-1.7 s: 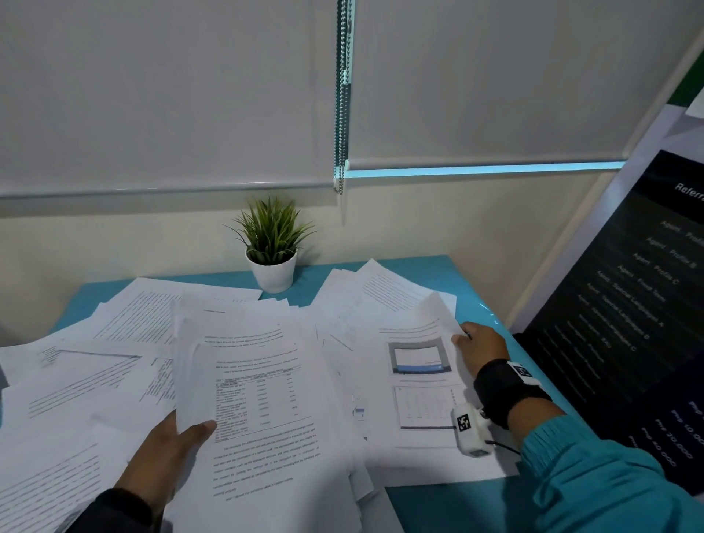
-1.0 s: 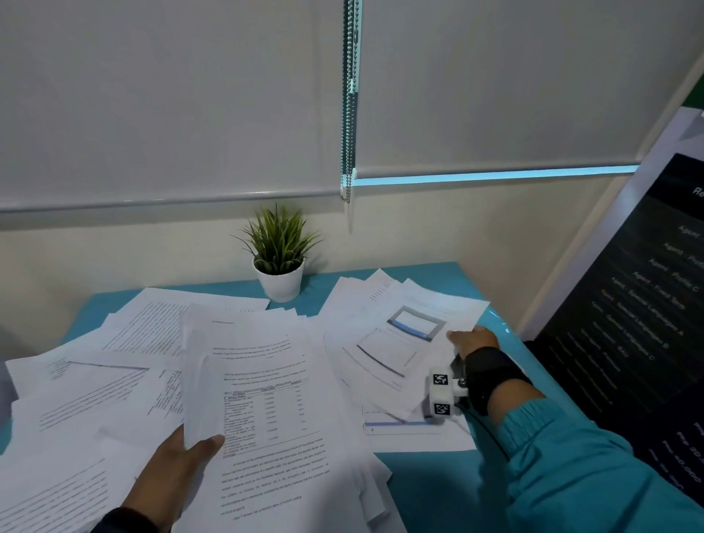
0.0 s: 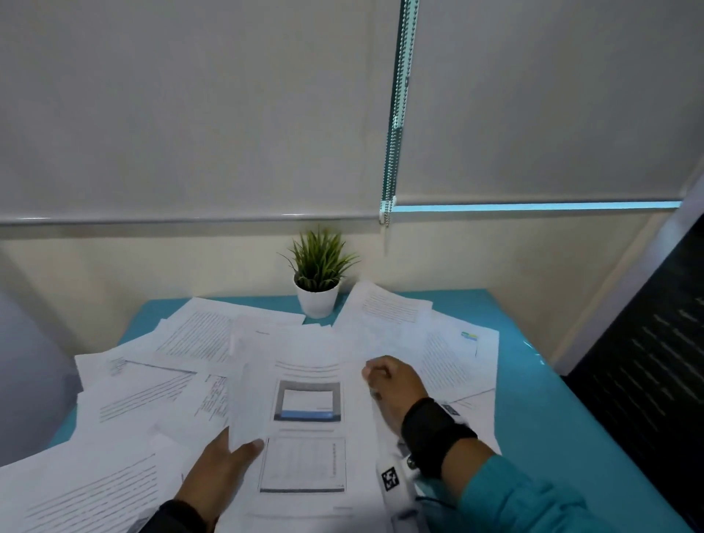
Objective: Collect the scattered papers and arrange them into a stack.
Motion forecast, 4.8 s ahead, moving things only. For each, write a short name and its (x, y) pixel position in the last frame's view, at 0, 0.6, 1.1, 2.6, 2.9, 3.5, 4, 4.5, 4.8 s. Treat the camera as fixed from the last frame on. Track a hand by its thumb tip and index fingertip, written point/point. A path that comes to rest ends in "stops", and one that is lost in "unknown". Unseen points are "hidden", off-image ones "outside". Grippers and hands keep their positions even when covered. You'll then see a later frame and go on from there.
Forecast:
stack of printed papers: (308, 429) (310, 426) (313, 440) (314, 433) (313, 430) (313, 427) (315, 429) (316, 448) (307, 477)
sheet with text and block diagram: (374, 330) (382, 332) (418, 353) (309, 426) (307, 424) (307, 422) (309, 423) (305, 430) hidden
sheets with paragraph and dark-edged figure: hidden hidden (433, 341) (433, 341) (433, 341) (407, 332) (405, 324) (472, 316) hidden
left hand: (260, 439)/(259, 417) (270, 437)/(251, 416) (263, 443)/(258, 414) (270, 444)/(252, 408) (265, 442)/(255, 411) (270, 435)/(258, 414) (269, 438)/(261, 410) (267, 441)/(266, 415) (250, 406)/(257, 397)
right hand: (363, 373)/(366, 377) (421, 342)/(418, 345) (453, 374)/(457, 366) (478, 372)/(511, 374) (475, 371)/(470, 356) (401, 350)/(427, 355) (412, 343)/(414, 352) (496, 303)/(496, 298) (401, 411)/(404, 398)

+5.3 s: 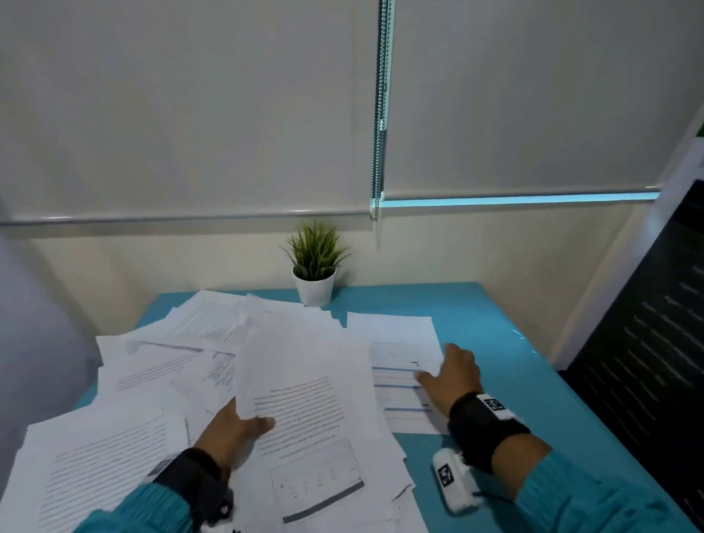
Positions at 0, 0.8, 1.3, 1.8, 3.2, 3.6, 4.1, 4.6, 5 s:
stack of printed papers: (313, 423) (320, 430) (334, 402) (382, 384) (441, 400) stops
sheet with three blue bars: (398, 371) (431, 282) (316, 397) (340, 386) (420, 398) (419, 399) (429, 399) (437, 397) (444, 395)
sheet with small table above paragraph: hidden hidden hidden hidden (269, 393) (270, 386) (283, 383) (271, 382) (273, 316)
left hand: (281, 423)/(277, 391) (277, 409)/(279, 384) (300, 394)/(298, 368) (313, 374)/(312, 363) (207, 381)/(193, 393) (221, 380)/(215, 391) (227, 377)/(224, 366) (217, 364)/(216, 374) (232, 274)/(237, 284)
right hand: (415, 373)/(444, 352) (472, 323)/(473, 325) (385, 381)/(405, 362) (416, 368)/(407, 354) (462, 388)/(466, 388) (473, 390)/(468, 389) stops

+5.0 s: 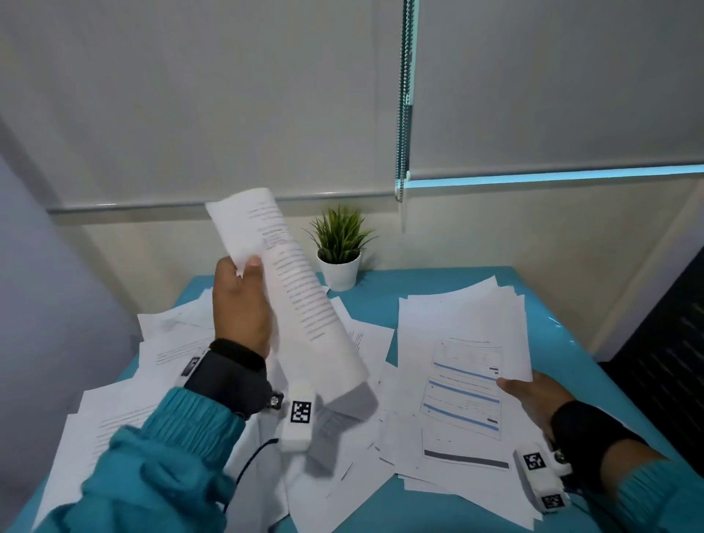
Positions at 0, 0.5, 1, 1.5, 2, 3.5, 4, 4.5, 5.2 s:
stack of printed papers: (464, 390) (476, 384) (460, 387) (462, 387) (460, 389) (461, 382) (469, 376) (478, 393) (453, 390)
sheet with three blue bars: (465, 381) (486, 357) hidden hidden hidden hidden hidden hidden hidden
sheet with small table above paragraph: (292, 297) (435, 385) (450, 378) (454, 377) (449, 379) hidden hidden hidden hidden
sheet of dense text: (245, 303) (245, 303) (245, 303) (281, 310) (298, 341) (450, 378) (456, 378) (476, 377) hidden
sheets with table below paragraph: hidden (287, 398) (287, 398) (287, 398) hidden (295, 379) (288, 354) (368, 285) (462, 365)
left hand: (250, 254)/(256, 264) (387, 350)/(387, 346) (338, 335)/(308, 313) (294, 336)/(291, 346) (327, 398)/(322, 383) (269, 371)/(247, 371) (254, 327)/(256, 325) (311, 243)/(318, 239) (402, 330)/(383, 313)

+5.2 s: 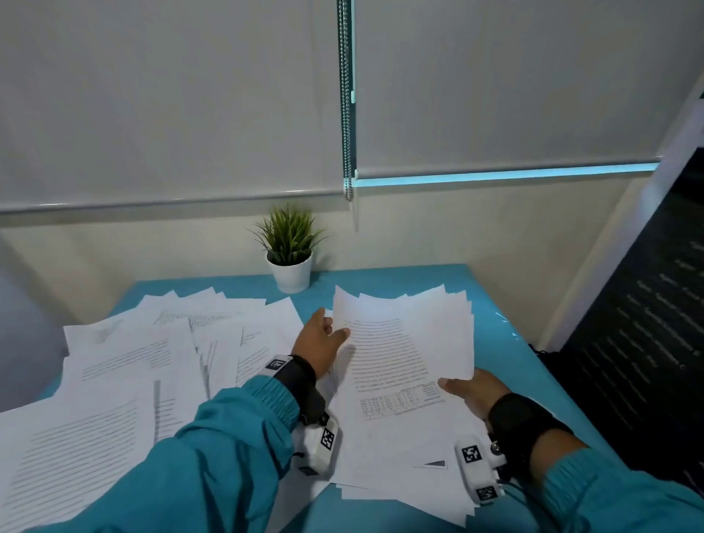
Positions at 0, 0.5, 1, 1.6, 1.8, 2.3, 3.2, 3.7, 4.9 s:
sheet of text paragraphs: (72, 456) (72, 456) hidden hidden hidden hidden hidden hidden (381, 381)
left hand: (347, 332)/(330, 316) (204, 360)/(165, 352) unknown

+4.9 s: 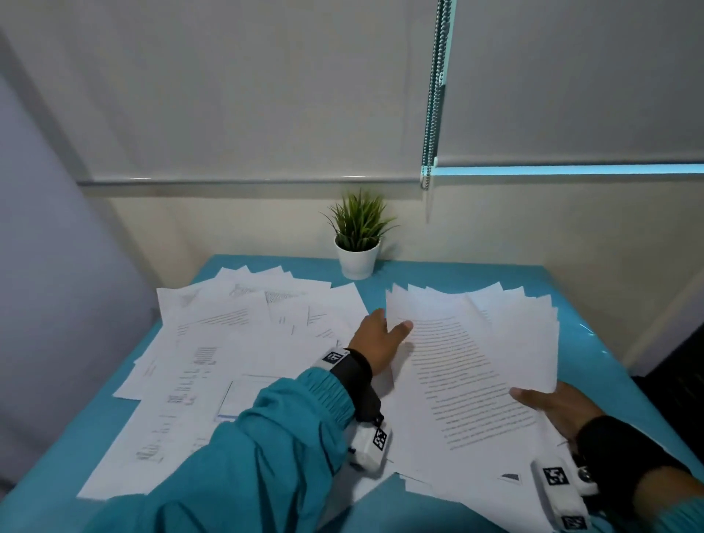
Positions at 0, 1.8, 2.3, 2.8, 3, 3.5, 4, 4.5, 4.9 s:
sheet of text paragraphs: (462, 379) hidden hidden hidden (463, 376) (481, 367) hidden hidden hidden
sheets with blue-bar screenshot and paragraph: hidden hidden hidden hidden (269, 281) (403, 380) (457, 399) (455, 394) (453, 394)
sheet with two gray screenshots: hidden hidden hidden hidden hidden (221, 348) (221, 348) (214, 344) (239, 352)

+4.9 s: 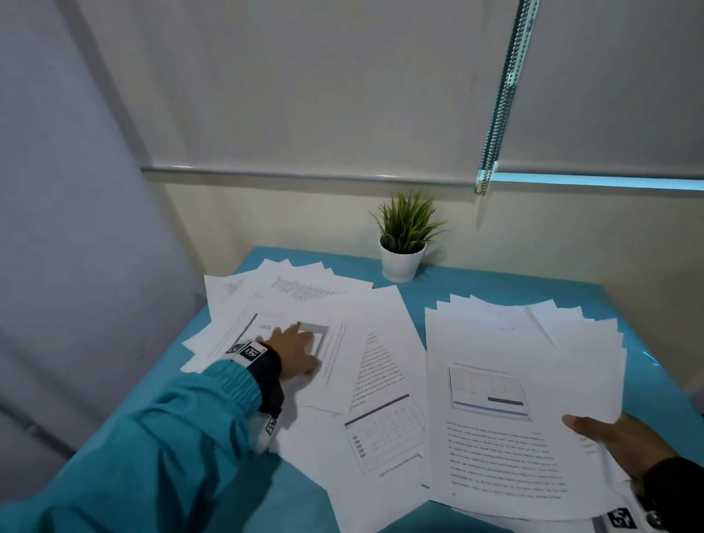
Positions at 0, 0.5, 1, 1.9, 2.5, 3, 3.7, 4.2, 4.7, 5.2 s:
stack of printed papers: (523, 407) (523, 399) (523, 399) (520, 402) (519, 404) (552, 414) (527, 403) (519, 402) stops
sheet with two gray screenshots: (286, 346) (339, 380) (334, 378) (361, 398) (345, 324) (471, 385) (523, 425) (523, 420) (527, 409) (532, 403)
left hand: (317, 363)/(309, 341) (320, 353)/(281, 316) (266, 339)/(261, 331) (298, 337)/(292, 335) (284, 259)/(292, 257) (398, 299)/(407, 309) (464, 353)/(439, 321) (375, 376)/(397, 341) (372, 366)/(395, 333) (406, 356)/(411, 347)
right hand: (566, 416)/(567, 403) (559, 418)/(565, 409) (548, 417)/(563, 409) unknown

